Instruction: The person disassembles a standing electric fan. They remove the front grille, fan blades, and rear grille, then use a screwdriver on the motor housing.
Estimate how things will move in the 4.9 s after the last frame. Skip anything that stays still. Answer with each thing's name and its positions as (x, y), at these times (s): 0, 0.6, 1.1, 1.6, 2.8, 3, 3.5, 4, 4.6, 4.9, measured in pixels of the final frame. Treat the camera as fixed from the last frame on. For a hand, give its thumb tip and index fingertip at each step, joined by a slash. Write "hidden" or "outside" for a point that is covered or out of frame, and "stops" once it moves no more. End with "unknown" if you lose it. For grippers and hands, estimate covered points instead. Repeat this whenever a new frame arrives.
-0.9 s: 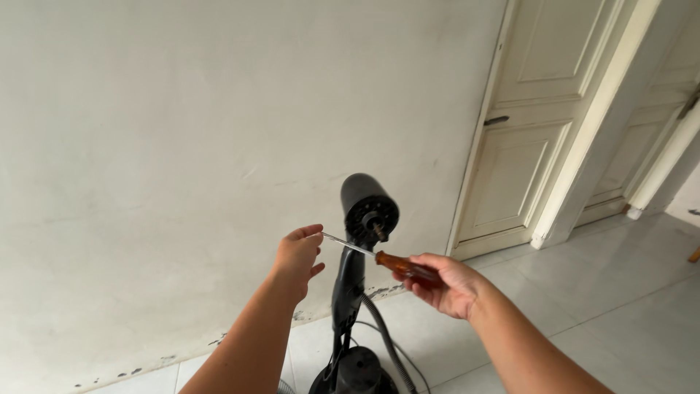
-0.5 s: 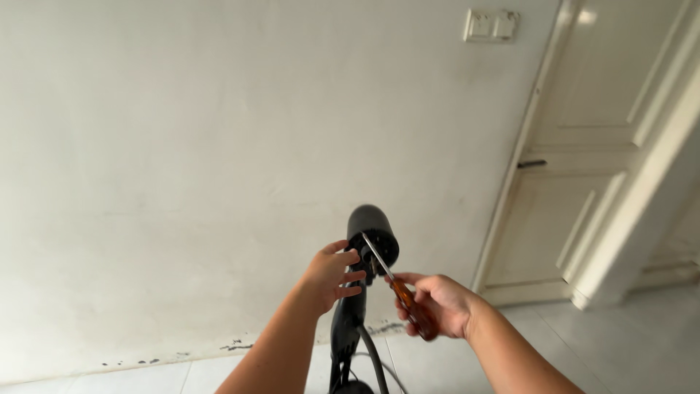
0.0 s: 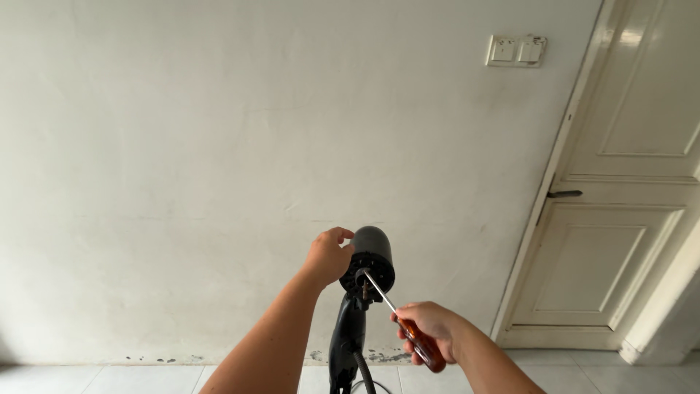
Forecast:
screwdriver with amber handle: (406, 324) (409, 337) (405, 341) (418, 332) (411, 340) (410, 339) (410, 338) (408, 338) (400, 333) (412, 338)
left hand: (350, 247)/(350, 236) (363, 261)/(371, 242) (365, 271)/(374, 246) (373, 274)/(386, 273) (360, 267)/(381, 246) (360, 265)/(381, 247) (359, 263)/(382, 246) (360, 265)/(383, 246) (357, 261)/(381, 248) (363, 256)/(382, 250)
right hand: (399, 312)/(396, 323) (407, 328)/(398, 333) (404, 324)/(390, 331) (410, 319)/(405, 329) (409, 327)/(399, 330) (409, 327)/(398, 329) (408, 326)/(397, 329) (407, 327)/(395, 330) (398, 313)/(385, 313) (408, 320)/(401, 323)

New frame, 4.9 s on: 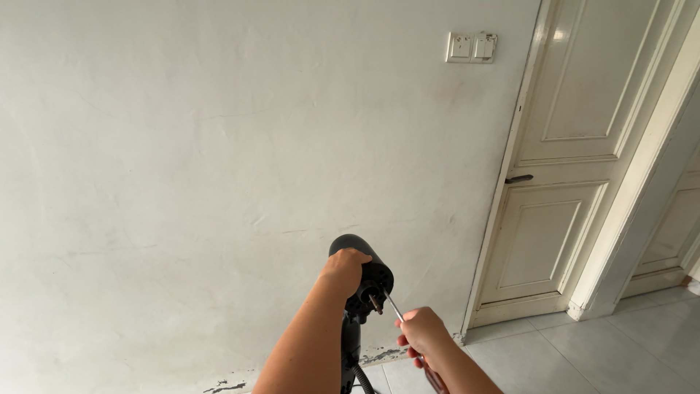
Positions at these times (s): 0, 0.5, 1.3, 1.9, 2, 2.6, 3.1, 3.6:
screwdriver with amber handle: (413, 344) (416, 342) (414, 328) (407, 342) (412, 343) stops
right hand: (406, 326)/(398, 330) (403, 319)/(395, 324) (402, 316)/(405, 318) (390, 312)/(391, 317) (391, 313)/(394, 318) (393, 306)/(394, 318) (398, 306)/(399, 309) (391, 302)/(390, 313)

